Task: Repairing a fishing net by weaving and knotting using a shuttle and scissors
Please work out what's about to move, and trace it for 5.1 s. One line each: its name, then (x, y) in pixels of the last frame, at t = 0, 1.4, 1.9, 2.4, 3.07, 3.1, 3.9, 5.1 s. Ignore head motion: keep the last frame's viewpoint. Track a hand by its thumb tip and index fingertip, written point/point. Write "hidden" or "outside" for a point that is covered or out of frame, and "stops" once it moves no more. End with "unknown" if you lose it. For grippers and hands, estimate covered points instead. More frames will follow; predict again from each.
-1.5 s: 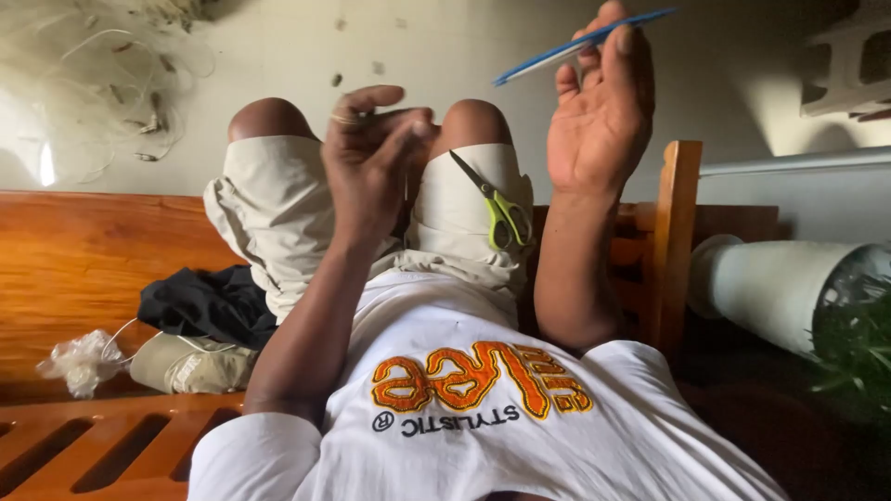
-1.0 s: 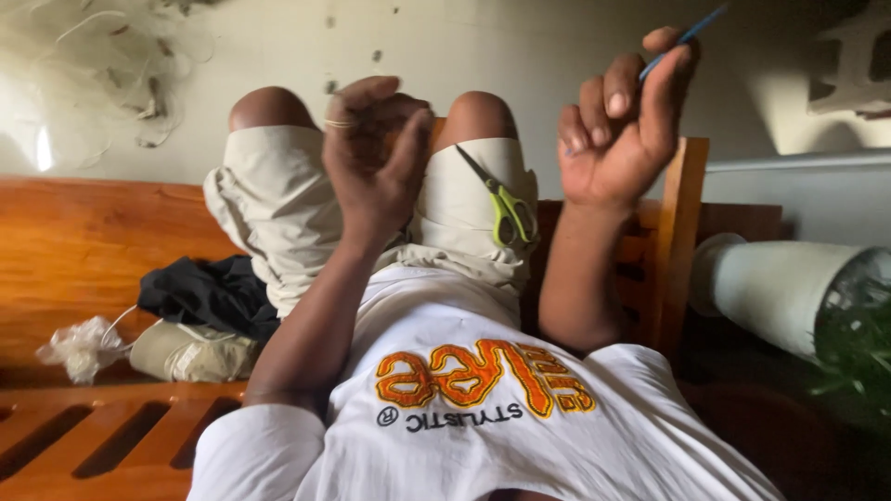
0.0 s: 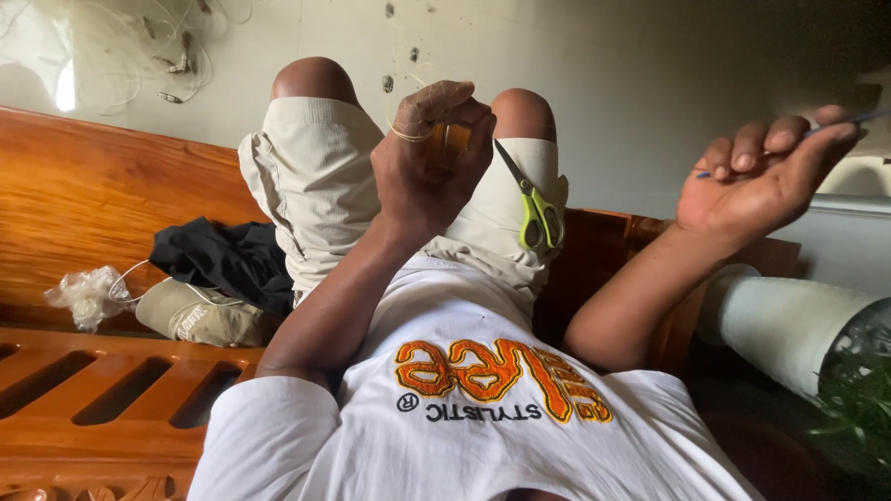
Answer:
blue netting shuttle: (796, 138) (625, 117) (667, 77) (635, 79) (570, 83) (570, 84) (574, 75) (558, 59)
clear fishing net with sinkers: (451, 117) (466, 99) (493, 83) (480, 64) (457, 86) (457, 87) (456, 86) (446, 71)
left hand: (486, 121)/(461, 94) (515, 119)/(513, 91) (473, 49)/(479, 51) (455, 63)/(470, 68) (477, 89)/(450, 101) (478, 89)/(450, 102) (483, 89)/(453, 103) (473, 75)/(443, 86)
right hand: (846, 138)/(820, 117) (568, 107)/(571, 107) (611, 69)/(595, 69) (577, 69)/(574, 71) (513, 75)/(513, 86) (511, 76)/(512, 88) (509, 80)/(511, 92) (580, 56)/(534, 76)

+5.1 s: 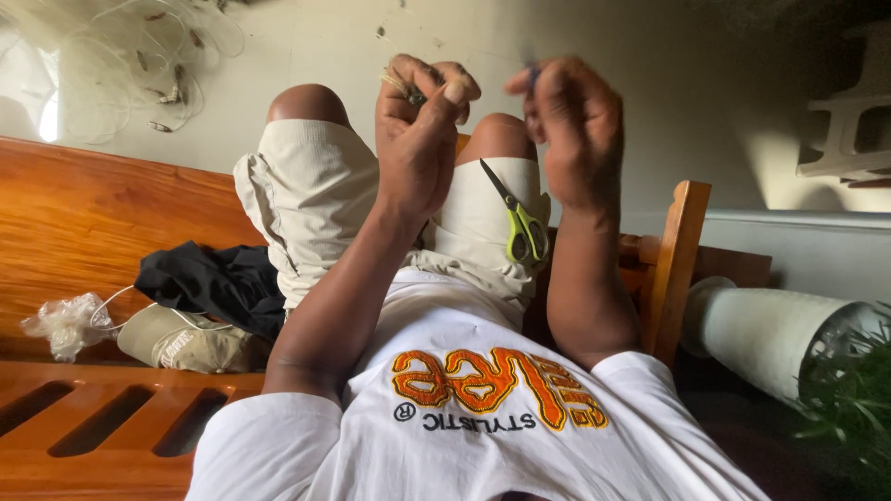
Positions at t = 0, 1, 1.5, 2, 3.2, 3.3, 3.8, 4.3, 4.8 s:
blue netting shuttle: (533, 78) (670, 52) (785, 56) (816, 91) (655, 108) (589, 114) (548, 94) (539, 113) (543, 115)
clear fishing net with sinkers: (434, 89) (496, 92) (470, 100) (461, 104) (447, 98) (445, 97) (428, 94) (432, 101) (433, 103)
left hand: (459, 92)/(432, 102) (577, 142)/(547, 71) (506, 103)/(452, 127) (497, 109)/(436, 137) (478, 100)/(424, 121) (476, 99)/(421, 121) (441, 93)/(417, 121) (449, 104)/(409, 129) (452, 103)/(407, 130)
right hand: (552, 74)/(512, 94) (711, 30)/(642, 40) (870, 22)/(782, 45) (889, 65)/(837, 54) (593, 98)/(605, 59) (521, 114)/(530, 72) (490, 82)/(492, 85) (483, 89)/(484, 94) (483, 91)/(486, 97)

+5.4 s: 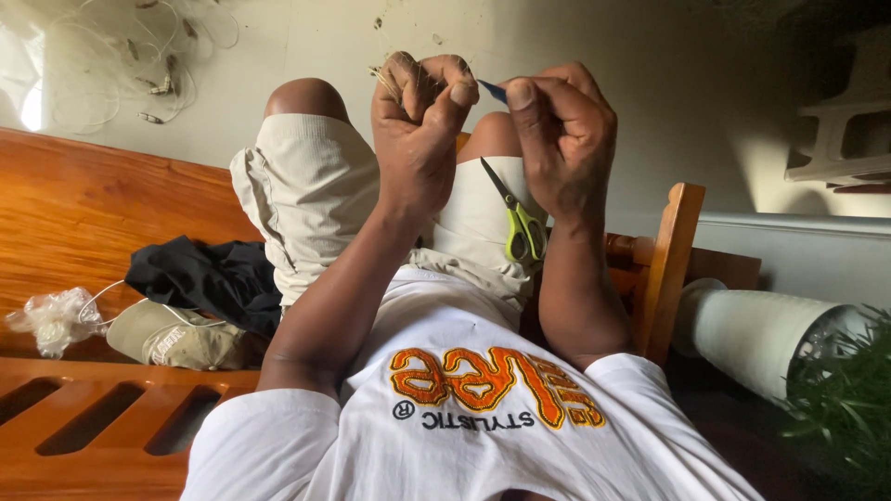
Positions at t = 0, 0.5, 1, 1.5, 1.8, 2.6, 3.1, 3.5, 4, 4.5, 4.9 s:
blue netting shuttle: (501, 95) (507, 76) (527, 17) (527, 142) (515, 101) (516, 97) (618, 151) (536, 180) (481, 177) (517, 245) (479, 319)
clear fishing net with sinkers: (437, 84) (459, 76) (478, 70) (455, 62) (459, 69) (463, 75) (457, 81) (439, 74) (445, 85) (392, 89) (402, 118)
left hand: (465, 88)/(412, 110) (492, 86)/(434, 108) (523, 72)/(467, 101) (485, 66)/(432, 89) (488, 77)/(436, 95) (487, 85)/(438, 102) (487, 89)/(435, 112) (464, 79)/(421, 96) (473, 95)/(424, 109) (415, 106)/(382, 124) (449, 144)/(395, 147)
right hand: (517, 86)/(503, 88) (533, 78)/(515, 74) (525, 35)/(503, 20) (535, 148)/(512, 144) (523, 110)/(505, 103) (532, 108)/(523, 96) (615, 120)/(632, 76) (524, 181)/(505, 181) (463, 176)/(475, 200) (481, 247)/(472, 240) (448, 316)/(431, 291)

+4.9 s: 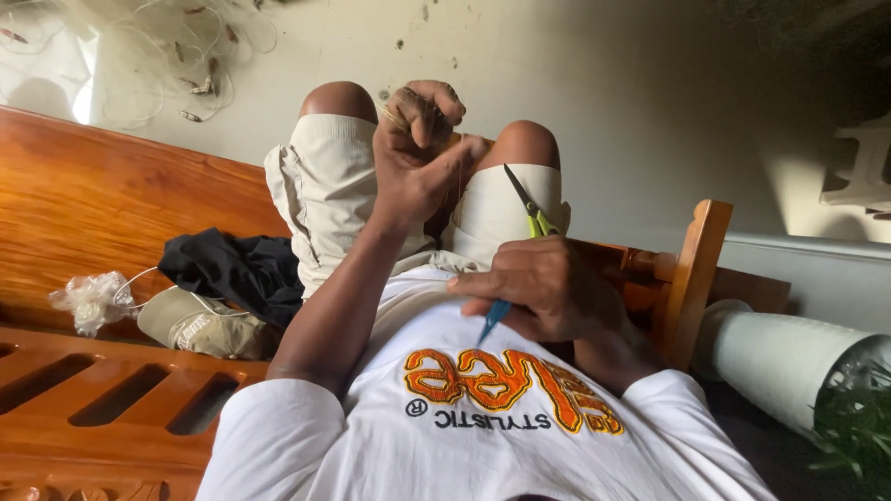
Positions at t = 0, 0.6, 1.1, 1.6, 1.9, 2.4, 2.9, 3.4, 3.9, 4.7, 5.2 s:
blue netting shuttle: (496, 315) (498, 104) (489, 105) (809, 105) (596, 142) (493, 284) (528, 303) (506, 102) (493, 104) (477, 98) (747, 105)
clear fishing net with sinkers: (432, 117) (428, 103) (440, 108) (441, 96) (428, 93) (428, 88) (446, 106) (432, 105) (433, 104) (440, 102) (425, 90)
left hand: (475, 143)/(423, 144) (429, 98)/(419, 127) (450, 107)/(432, 134) (448, 91)/(428, 126) (437, 93)/(416, 122) (460, 86)/(407, 114) (473, 124)/(431, 131) (429, 89)/(417, 126) (438, 90)/(425, 129) (453, 85)/(435, 121) (429, 74)/(422, 109)
right hand: (465, 311)/(450, 285) (504, 101)/(504, 79) (493, 112)/(496, 68) (793, 130)/(784, 89) (574, 160)/(590, 125) (481, 289)/(468, 273) (502, 293)/(480, 279) (514, 97)/(515, 85) (499, 96)/(505, 104) (477, 116)/(479, 47) (739, 119)/(759, 84)

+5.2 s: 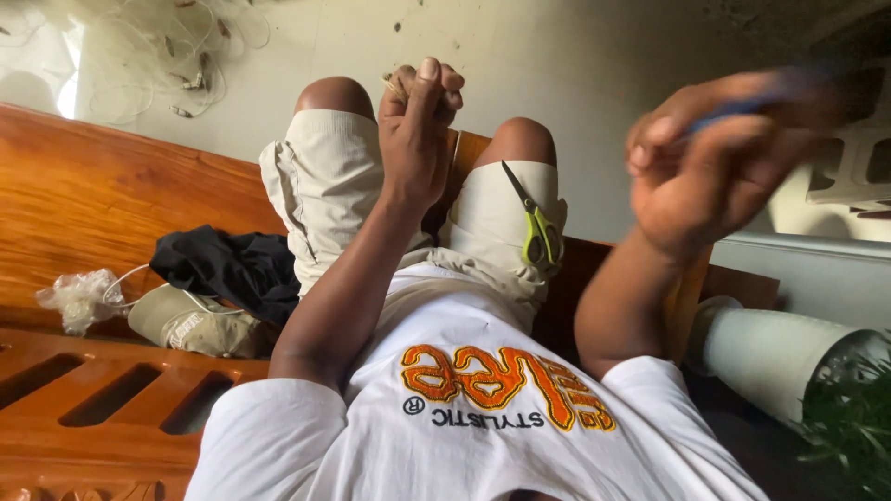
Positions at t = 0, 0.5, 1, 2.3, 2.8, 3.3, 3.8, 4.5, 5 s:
blue netting shuttle: (752, 103) (511, 241) hidden (510, 109) (505, 207) (512, 139) (482, 98) (558, 100) (578, 109)
clear fishing net with sinkers: (426, 86) (412, 82) (416, 90) (462, 103) (432, 95) (430, 105) stops
left hand: (430, 70)/(423, 106) (438, 80)/(397, 111) (404, 84)/(399, 105) (490, 129)/(449, 125) (450, 103)/(417, 114) (429, 94)/(436, 122) (431, 94)/(436, 128) (461, 109)/(449, 101) (458, 112)/(428, 133)
right hand: (743, 116)/(764, 82) (497, 241)/(490, 234) (596, 166)/(588, 178) (479, 144)/(476, 124) (495, 218)/(490, 203) (531, 127)/(518, 101) (478, 89)/(495, 80) (526, 133)/(539, 88) (533, 114)/(515, 98)

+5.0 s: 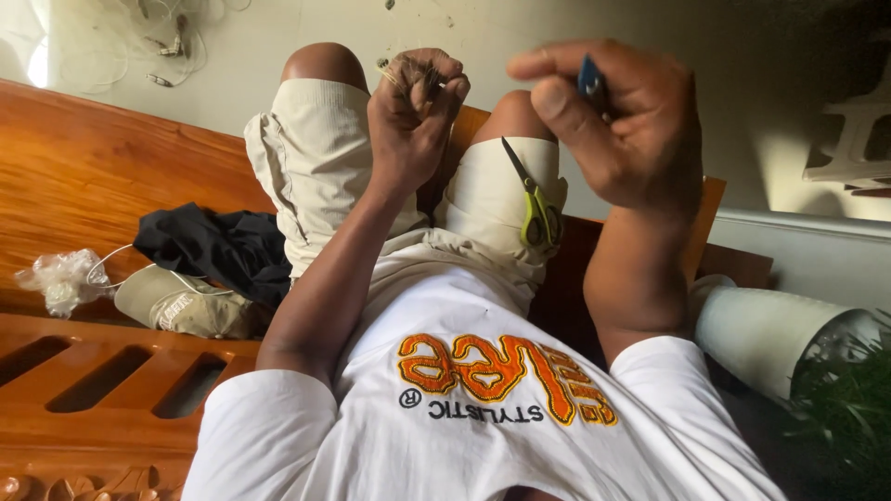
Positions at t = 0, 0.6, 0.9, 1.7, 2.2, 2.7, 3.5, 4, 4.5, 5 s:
blue netting shuttle: (592, 84) (551, 21) (570, 90) (487, 75) (501, 73) (712, 35) (632, 165) (557, 262) (563, 258) (509, 73)
left hand: (456, 85)/(424, 108) (463, 89)/(429, 119) (462, 88)/(432, 119) (406, 63)/(436, 91) (441, 54)/(464, 75) (449, 54)/(474, 72) (437, 85)/(416, 117) (446, 83)/(400, 111) (459, 92)/(416, 112) (424, 66)/(430, 106)
right hand: (542, 88)/(522, 69) outside/(468, 11) (501, 60)/(484, 49) (496, 63)/(505, 49) (504, 84)/(514, 30) (702, 72)/(688, 75) (589, 166)/(577, 170) (515, 257)/(501, 254) (509, 255)/(496, 242) (523, 58)/(520, 34)

